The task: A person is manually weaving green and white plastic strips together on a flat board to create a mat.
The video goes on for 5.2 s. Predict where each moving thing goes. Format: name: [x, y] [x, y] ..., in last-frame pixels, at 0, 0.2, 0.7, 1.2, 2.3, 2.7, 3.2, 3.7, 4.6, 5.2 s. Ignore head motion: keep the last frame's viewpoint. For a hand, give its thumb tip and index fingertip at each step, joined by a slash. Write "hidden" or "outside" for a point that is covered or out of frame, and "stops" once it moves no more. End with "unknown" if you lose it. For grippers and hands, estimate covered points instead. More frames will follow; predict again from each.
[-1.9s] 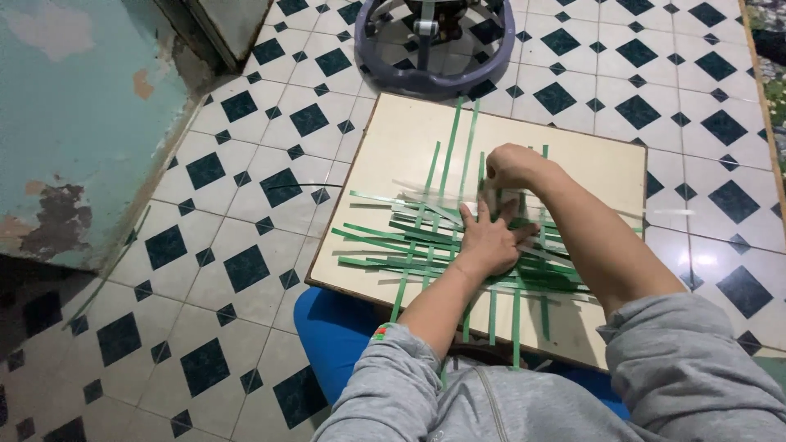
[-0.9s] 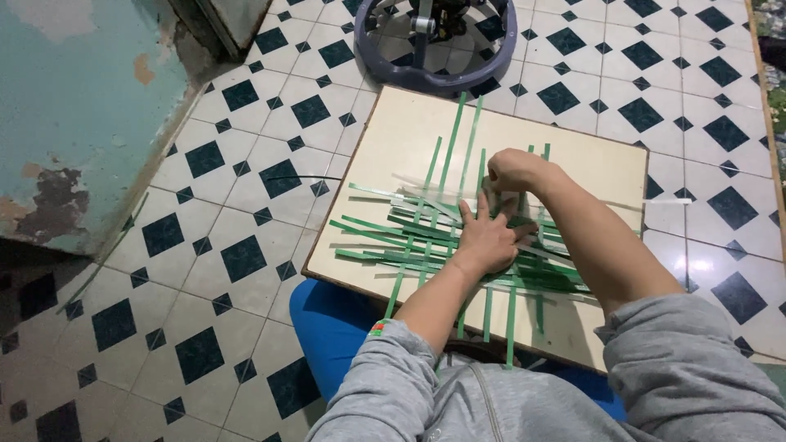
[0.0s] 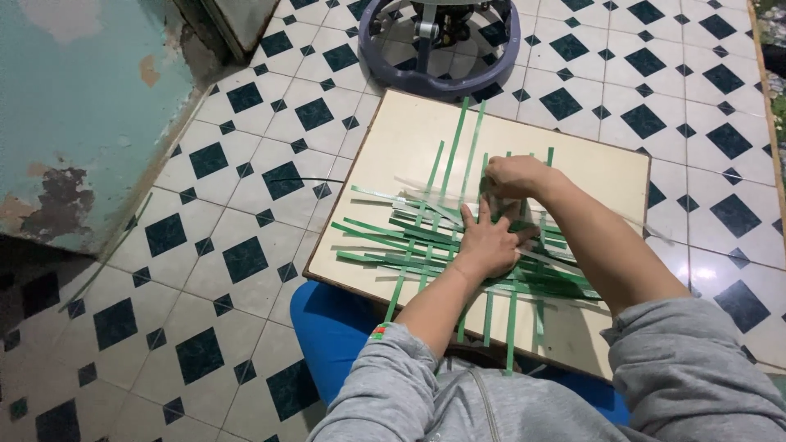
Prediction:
left hand: [522, 254]/[517, 242] [527, 258]/[516, 245] [524, 253]/[517, 242] [517, 248]/[499, 246] [530, 257]/[521, 246] stops
right hand: [495, 188]/[496, 184] [493, 193]/[493, 190] [491, 190]/[488, 176] [470, 181]/[466, 172] [500, 183]/[495, 179] [494, 191]/[491, 187] [490, 192]/[476, 183] [488, 192]/[480, 186] [487, 194]/[473, 187] [490, 192]/[491, 188]

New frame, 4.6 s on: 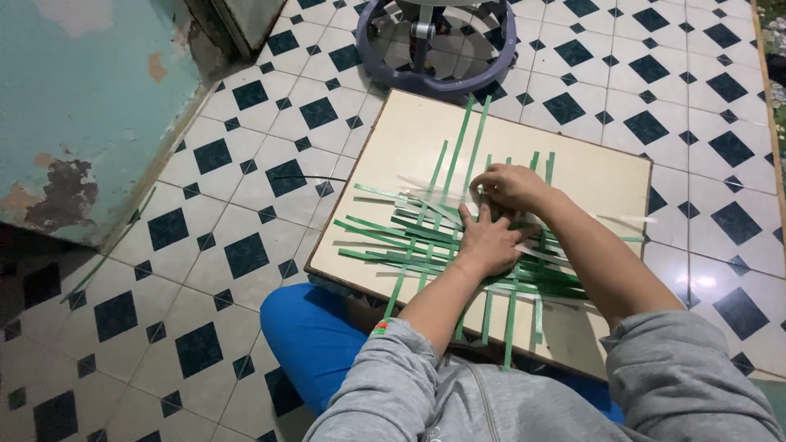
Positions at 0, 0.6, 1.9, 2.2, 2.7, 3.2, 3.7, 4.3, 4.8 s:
white plastic strip: [518, 207] [517, 205] [513, 201] [511, 201] [510, 199] [517, 189] [507, 190] [499, 198] [499, 198]
left hand: [528, 249]/[519, 241] [527, 251]/[519, 243] [536, 246]/[520, 247] [533, 243]/[520, 244] [532, 243]/[519, 246] [523, 239]/[509, 245] [532, 242]/[536, 228] [532, 240]/[535, 224] [527, 242]/[534, 220]
right hand: [487, 192]/[473, 186] [490, 191]/[492, 187] [447, 174]/[448, 165] [459, 183]/[453, 175] [457, 183]/[449, 176] [458, 183]/[445, 171] [568, 205]/[558, 192] [566, 201]/[556, 189] [560, 330]/[574, 303]

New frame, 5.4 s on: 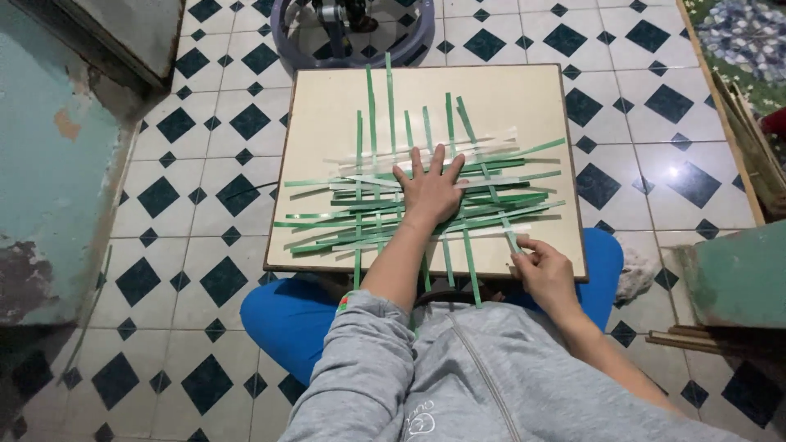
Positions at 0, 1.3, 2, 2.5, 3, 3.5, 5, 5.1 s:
green plastic strip: [489, 182] [477, 201] stops
left hand: [465, 181]/[461, 157] [459, 180]/[458, 155] [464, 176]/[457, 155] [450, 168]/[447, 145] [233, 141]/[267, 110] [320, 218]/[366, 186] [358, 236]/[358, 187] [359, 235]/[358, 188]
right hand: [516, 255]/[518, 242] [488, 217]/[488, 192] [481, 219]/[475, 191] [480, 215]/[481, 186] [496, 215]/[484, 190] [430, 274]/[401, 226] [484, 210]/[472, 178] [481, 211]/[472, 180]

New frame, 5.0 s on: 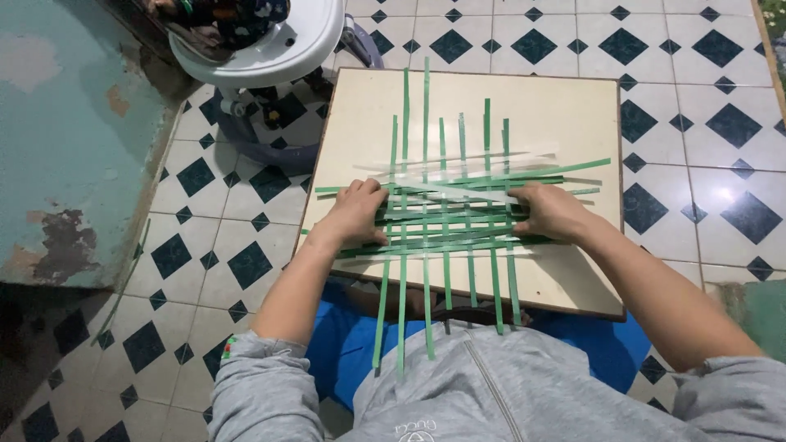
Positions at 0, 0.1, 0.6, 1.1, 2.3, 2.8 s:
right hand: [517, 231]/[507, 195] [513, 231]/[507, 197] [520, 222]/[510, 201] [527, 223]/[517, 200] [516, 217]/[520, 209] [535, 214]/[532, 190]

